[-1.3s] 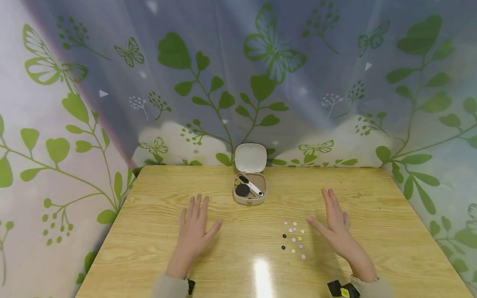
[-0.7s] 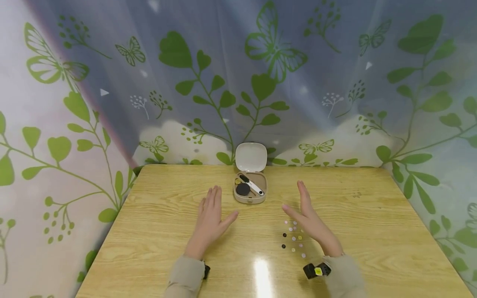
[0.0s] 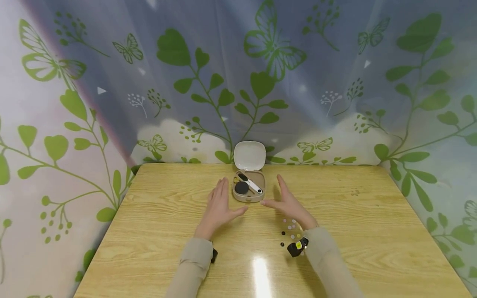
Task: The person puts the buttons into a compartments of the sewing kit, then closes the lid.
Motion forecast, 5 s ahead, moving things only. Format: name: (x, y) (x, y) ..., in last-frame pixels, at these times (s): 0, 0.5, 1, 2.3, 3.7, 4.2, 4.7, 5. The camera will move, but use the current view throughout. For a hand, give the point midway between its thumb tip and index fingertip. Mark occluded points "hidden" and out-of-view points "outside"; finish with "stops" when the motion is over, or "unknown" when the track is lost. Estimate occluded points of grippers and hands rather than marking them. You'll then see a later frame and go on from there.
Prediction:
beige sewing kit box with hinged lid: (249, 178) (249, 178) (249, 178) (248, 179) (247, 194) (246, 201) (245, 208) (244, 213)
left hand: (237, 189) (239, 187) (241, 186) (242, 188) (240, 202) (239, 209) (237, 217) (237, 221)
right hand: (269, 184) (261, 184) (255, 185) (256, 186) (255, 200) (254, 208) (252, 215) (251, 219)

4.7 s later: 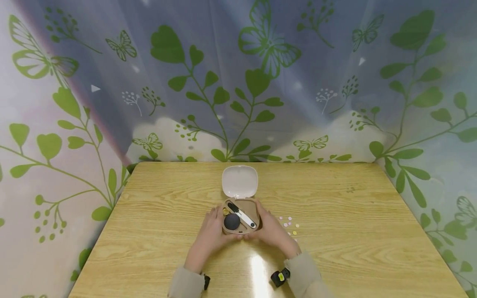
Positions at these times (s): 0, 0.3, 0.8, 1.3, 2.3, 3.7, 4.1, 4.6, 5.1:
beige sewing kit box with hinged lid: (241, 206) (240, 211) (240, 217) (239, 220) stops
left hand: (233, 215) (233, 219) (232, 225) (232, 229) (230, 218) (232, 226) stops
right hand: (248, 213) (247, 216) (249, 223) (249, 226) (269, 206) (284, 209) (280, 210) (278, 213) (278, 215)

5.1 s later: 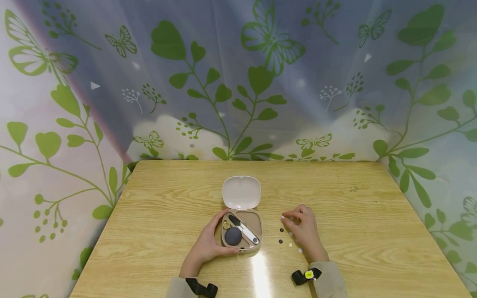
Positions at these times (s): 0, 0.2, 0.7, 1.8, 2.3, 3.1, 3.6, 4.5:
small pale pink button: (282, 217) (282, 217) (282, 217) (282, 216) (281, 211) (264, 205) (252, 209) (241, 214)
right hand: (280, 214) (280, 214) (280, 215) (281, 212) (279, 209) (264, 203) (252, 205) (242, 211)

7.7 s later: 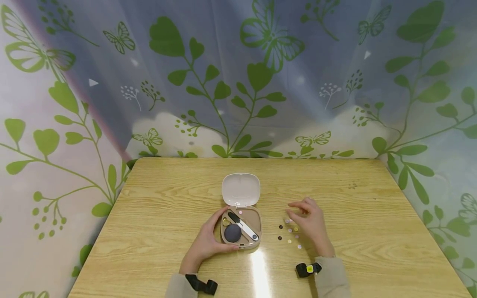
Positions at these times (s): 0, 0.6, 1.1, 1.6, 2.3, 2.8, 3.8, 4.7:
small pale pink button: (291, 215) (291, 215) (291, 215) (290, 215) (290, 215) (290, 214) (281, 207) (262, 206)
right hand: (286, 206) (287, 209) (288, 210) (288, 211) (288, 211) (288, 211) (279, 205) (262, 204)

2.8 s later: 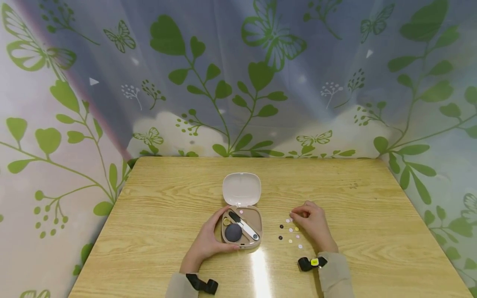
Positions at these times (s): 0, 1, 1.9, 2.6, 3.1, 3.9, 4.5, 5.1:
small pale pink button: (291, 214) (281, 206) (262, 206) (250, 210) (246, 212) stops
right hand: (288, 210) (280, 204) (262, 204) (249, 208) (246, 210) (245, 209) (256, 204) (269, 203)

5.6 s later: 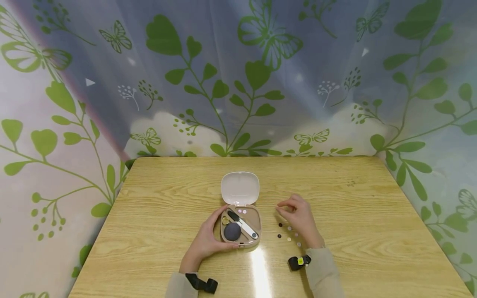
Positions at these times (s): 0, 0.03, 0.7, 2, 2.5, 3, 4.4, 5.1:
small pale pink button: (290, 218) (290, 218) (290, 218) (290, 218) (290, 218) (289, 215) (273, 205) (259, 205)
right hand: (275, 205) (276, 205) (284, 208) (288, 216) (288, 215) (287, 212) (272, 202) (259, 202)

